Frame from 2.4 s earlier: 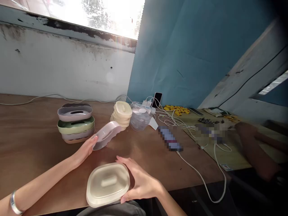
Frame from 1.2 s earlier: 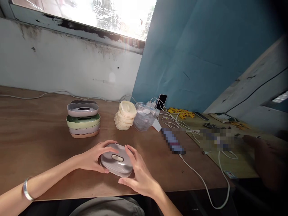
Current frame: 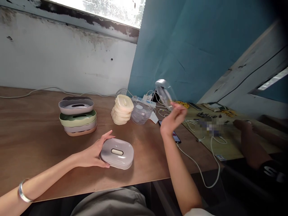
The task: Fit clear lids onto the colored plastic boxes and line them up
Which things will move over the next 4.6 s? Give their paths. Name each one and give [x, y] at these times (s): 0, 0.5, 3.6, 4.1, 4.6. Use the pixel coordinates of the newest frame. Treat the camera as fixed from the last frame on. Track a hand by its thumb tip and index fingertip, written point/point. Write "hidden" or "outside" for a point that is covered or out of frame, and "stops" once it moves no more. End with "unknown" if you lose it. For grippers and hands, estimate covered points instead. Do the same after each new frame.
lilac slotted plastic box: [117, 154] [117, 150] hidden [103, 87] [105, 103]
clear lid with sticker: [166, 94] [125, 141] hidden [104, 84] [105, 99]
left hand: [108, 166]/[112, 133] [113, 161]/[110, 128] unknown
right hand: [179, 107]/[172, 108] [135, 126]/[136, 135] [134, 126]/[130, 130] [133, 127]/[129, 129] [131, 129]/[129, 130]

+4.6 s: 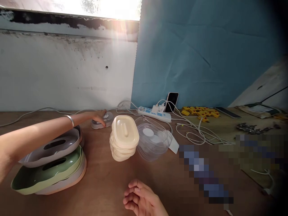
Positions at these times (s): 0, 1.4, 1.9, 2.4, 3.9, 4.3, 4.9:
lilac slotted plastic box: [52, 148] [49, 152] outside outside [112, 208] [111, 206] [109, 207]
cream plastic base tray: [125, 131] [124, 131] [125, 131] outside [117, 206] [115, 203] [115, 202]
left hand: [106, 119]/[107, 115] [65, 153]/[60, 155] [48, 204]/[75, 169] [73, 192]/[89, 198] outside/[107, 175] [105, 213]/[107, 176] outside/[111, 206]
right hand: [134, 188]/[131, 187] [130, 160]/[123, 153] [123, 148]/[119, 146] outside outside/[121, 194] [142, 185]/[143, 168] [152, 143]/[149, 142]

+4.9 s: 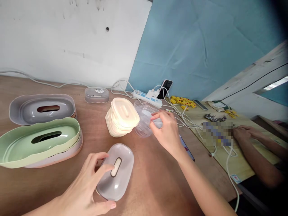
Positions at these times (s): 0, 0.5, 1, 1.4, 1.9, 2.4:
lilac slotted plastic box: [115, 171] [117, 160] [124, 169] [125, 169] [121, 174] [113, 147]
cream plastic base tray: [116, 168] [118, 158] [121, 166] [121, 165] hidden hidden
clear lid with sticker: [149, 116] [147, 147] [124, 165] [125, 166] [122, 171] [110, 134]
left hand: [109, 196]/[115, 171] [107, 178]/[105, 147] [110, 185]/[108, 144] [108, 183]/[110, 148] [108, 197]/[115, 152] [94, 174]/[98, 111]
right hand: [153, 121]/[151, 120] [165, 152]/[163, 138] [130, 147]/[127, 143] [132, 149]/[128, 143] [136, 150]/[128, 149] [139, 145]/[132, 147]

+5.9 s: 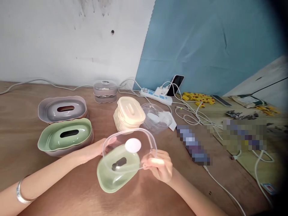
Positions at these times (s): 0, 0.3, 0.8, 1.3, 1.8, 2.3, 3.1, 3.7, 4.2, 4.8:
green slotted plastic box: [118, 169] [119, 164] [122, 163] [122, 163] [122, 163] [121, 164] [121, 168] [122, 178] [120, 170] [118, 159]
clear lid with sticker: [130, 150] [125, 165] [126, 150] [128, 143] [123, 159] [120, 162] [122, 166] [123, 176] [121, 167] [119, 157]
cream plastic base tray: [131, 110] [131, 110] [131, 110] [131, 110] [131, 110] [131, 110] [131, 110] [133, 111] [118, 159] [117, 160]
left hand: [120, 138]/[123, 149] [120, 142]/[127, 142] [117, 155]/[123, 134] [119, 146]/[121, 152] [112, 185]/[107, 147] [108, 185]/[107, 151] [107, 184]/[114, 147] [111, 190]/[117, 157] unknown
right hand: [148, 163]/[145, 167] [146, 173]/[147, 171] [151, 146]/[146, 154] [135, 167]/[148, 135] [137, 177]/[133, 139] [135, 177]/[130, 144] [142, 135]/[144, 122] [137, 128]/[135, 124] [144, 162]/[136, 168] [135, 179]/[133, 142]

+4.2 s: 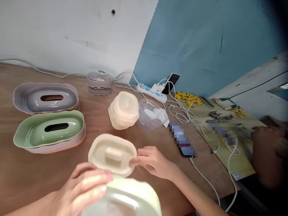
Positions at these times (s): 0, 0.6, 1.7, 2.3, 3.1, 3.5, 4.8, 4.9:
green slotted plastic box: [116, 167] [114, 157] hidden [99, 69] [99, 72] stops
clear lid with sticker: [117, 165] [114, 154] hidden [100, 63] [100, 66] stops
green slotted plastic box: [50, 130] [50, 130] [50, 130] [50, 130] [50, 130] [50, 130] [111, 150] [116, 147]
cream plastic base tray: [127, 105] [127, 105] [127, 105] [127, 105] [127, 105] [126, 104] [114, 146] [117, 144]
right hand: [140, 158]/[132, 164] [131, 176]/[130, 139] unknown

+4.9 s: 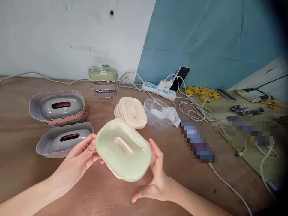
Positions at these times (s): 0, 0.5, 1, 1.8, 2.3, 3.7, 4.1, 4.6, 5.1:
green slotted plastic box: [123, 150] [116, 162] [116, 171] [114, 171] [126, 159] [129, 176] [124, 159] [122, 161] [121, 156]
cream plastic base tray: [123, 148] [116, 160] [115, 168] [114, 166] [126, 157] [129, 173] [124, 156] [121, 157] [118, 153]
clear lid with sticker: [159, 113] [159, 113] [159, 113] [159, 113] [159, 113] [175, 125] [135, 150] [123, 157] [122, 152]
left hand: [99, 143]/[99, 151] [99, 147]/[105, 136] [105, 156]/[108, 141] [104, 157]/[111, 142] [111, 172]/[111, 142] [114, 186]/[121, 152] [114, 170]/[113, 143] [113, 174]/[111, 137] [111, 168]/[107, 133]
right hand: [129, 203]/[148, 140] [124, 193]/[127, 155] [125, 204]/[129, 173] [125, 196]/[123, 185] [135, 182]/[132, 148] [182, 150]/[183, 145] [151, 139]/[142, 141] [142, 144]/[137, 139] [132, 173]/[135, 139]

